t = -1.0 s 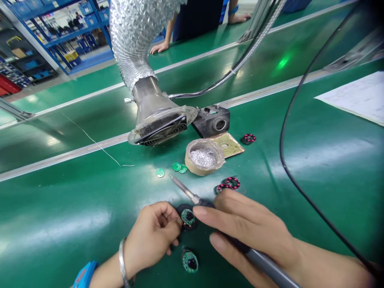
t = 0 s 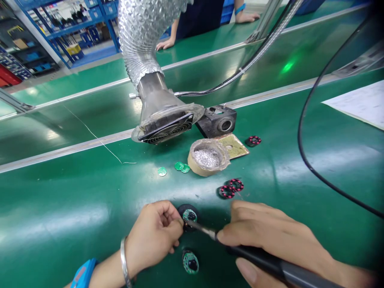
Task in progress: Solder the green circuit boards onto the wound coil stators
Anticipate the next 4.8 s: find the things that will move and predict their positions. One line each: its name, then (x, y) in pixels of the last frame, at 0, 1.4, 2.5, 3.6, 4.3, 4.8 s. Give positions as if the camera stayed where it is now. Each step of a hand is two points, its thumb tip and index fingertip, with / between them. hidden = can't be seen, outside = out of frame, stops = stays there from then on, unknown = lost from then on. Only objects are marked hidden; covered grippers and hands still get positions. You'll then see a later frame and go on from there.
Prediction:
soldering iron: (270, 262) (266, 240) (224, 240) hidden hidden (252, 237)
right hand: (244, 248)/(226, 246) (224, 222)/(211, 208) (197, 221)/(184, 216) unknown

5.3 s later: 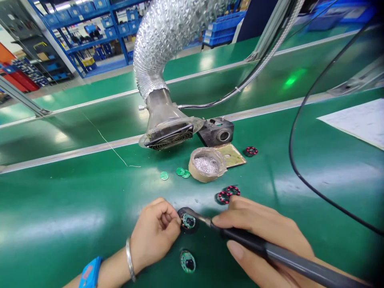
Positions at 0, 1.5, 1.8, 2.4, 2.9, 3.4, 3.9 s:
soldering iron: (261, 248) (257, 252) (259, 253) (225, 239) (224, 229) (215, 232) (214, 227)
stator with green circuit board: (188, 221) (189, 221) (188, 221) (187, 220) (196, 220) (189, 222) (188, 221)
left hand: (177, 221)/(177, 226) (176, 224)/(179, 227) (177, 223)/(179, 227) (178, 222)/(180, 227) (184, 225)/(189, 218) (185, 228)/(182, 219) (184, 228)/(188, 231)
right hand: (235, 240)/(217, 229) (231, 237)/(213, 238) (232, 241)/(215, 238) (204, 219)/(196, 215) (204, 226)/(194, 214) (197, 226)/(187, 216) (191, 230)/(183, 213)

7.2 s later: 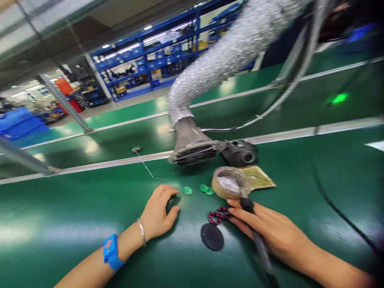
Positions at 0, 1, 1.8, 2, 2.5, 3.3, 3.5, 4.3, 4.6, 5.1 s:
soldering iron: (257, 236) (262, 244) (243, 251) (242, 246) (245, 246) (265, 245) (248, 244) (257, 240) (258, 245) (246, 243)
black round fixture: (212, 237) (218, 235) (217, 235) (217, 235) (220, 235) (224, 233) (226, 236) (217, 233) stops
red wound coil stator: (229, 214) (236, 221) (220, 237) (220, 236) (219, 235) (220, 236) (219, 235) (222, 233) (229, 235) (220, 234)
red wound coil stator: (215, 218) (221, 217) hidden hidden hidden (166, 226) stops
red wound coil stator: (221, 213) (227, 210) (196, 213) (189, 214) (173, 215) stops
round green circuit board: (188, 190) (188, 190) (188, 190) (188, 190) (188, 190) (188, 190) (188, 190) (211, 217) (224, 233) (218, 232)
left hand: (176, 206)/(180, 192) (219, 230)/(226, 212) (184, 228)/(189, 224) (181, 228)/(184, 223) (210, 234)/(221, 234) (222, 245)/(222, 232) (218, 242)/(220, 232) (192, 208)/(196, 211) (212, 239)/(229, 242) (199, 236)/(205, 223)
right hand: (243, 221)/(234, 213) (238, 229)/(234, 213) (230, 240)/(217, 237) (232, 244)/(218, 235) (226, 241)/(220, 230) (239, 240)/(234, 228) (233, 242)/(222, 224) (229, 232)/(227, 217) (232, 237)/(228, 225) (231, 241)/(217, 223)

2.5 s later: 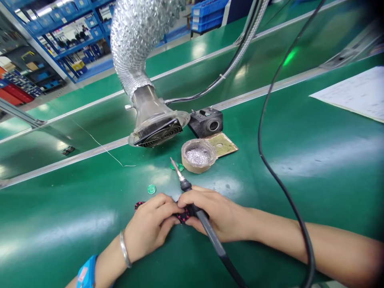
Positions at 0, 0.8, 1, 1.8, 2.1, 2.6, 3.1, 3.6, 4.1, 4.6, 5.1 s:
soldering iron: (204, 219) (218, 218) (206, 216) (212, 215) (213, 222) (205, 217) (206, 214) (203, 219) (205, 229) (226, 228) (233, 251)
round green circuit board: (151, 189) (151, 189) (151, 189) (176, 207) (188, 216) (182, 211) (184, 210) (179, 213) (180, 212) stops
left hand: (176, 215)/(185, 212) (187, 221)/(186, 209) (183, 221)/(184, 210) (156, 195)/(159, 197) (172, 225)/(187, 225) (166, 220)/(170, 205) (173, 214)/(177, 218) (176, 216)/(177, 220) (173, 214)/(175, 218) stops
right hand: (189, 218)/(181, 211) (199, 216)/(191, 209) (195, 217)/(184, 205) (189, 212)/(184, 200) (190, 218)/(183, 209) (194, 217)/(177, 206) (190, 216)/(181, 204) (190, 216)/(178, 210) (193, 217)/(179, 216) (211, 214)/(191, 201) (216, 236)/(199, 234)

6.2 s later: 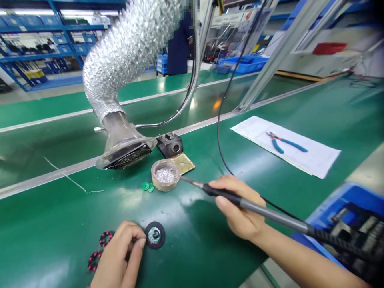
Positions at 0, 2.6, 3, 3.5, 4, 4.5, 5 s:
soldering iron: (249, 206) (191, 159) stops
blue-handled cutting pliers: (280, 142) hidden (180, 240) (180, 243) (178, 236) (171, 237) (173, 233)
left hand: (141, 241)/(142, 247) (158, 245)/(158, 249) (157, 246)/(158, 249) (157, 247)/(159, 248) (150, 245)/(152, 246) (150, 244)/(150, 244) (148, 244)/(150, 242)

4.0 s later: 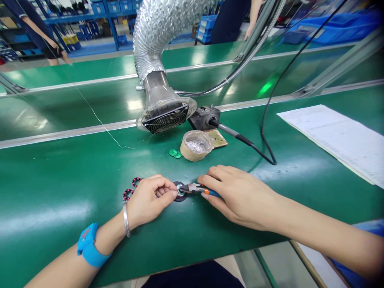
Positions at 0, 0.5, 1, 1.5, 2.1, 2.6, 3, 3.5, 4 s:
blue-handled cutting pliers: (205, 190) (199, 190) (200, 189) (198, 188) (196, 189) (180, 171) (141, 169) (149, 160) (145, 154)
red wound coil stator: (128, 195) (128, 195) (128, 195) (128, 195) (128, 195) (130, 191) (136, 185) (143, 176) (138, 171)
left hand: (175, 193)/(176, 194) (176, 192)/(175, 193) (174, 192)/(175, 191) (174, 188)/(173, 190) (174, 190)/(174, 194) (135, 192)/(139, 172) (141, 179)/(139, 169) (136, 179)/(140, 180) (140, 175)/(143, 167)
right hand: (205, 191)/(201, 186) (199, 190)/(197, 186) (201, 191)/(202, 192) (198, 188)/(194, 182) (196, 190)/(194, 190) (179, 173)/(176, 171) (146, 180)/(141, 170) (147, 183)/(144, 169) (139, 181)/(142, 166)

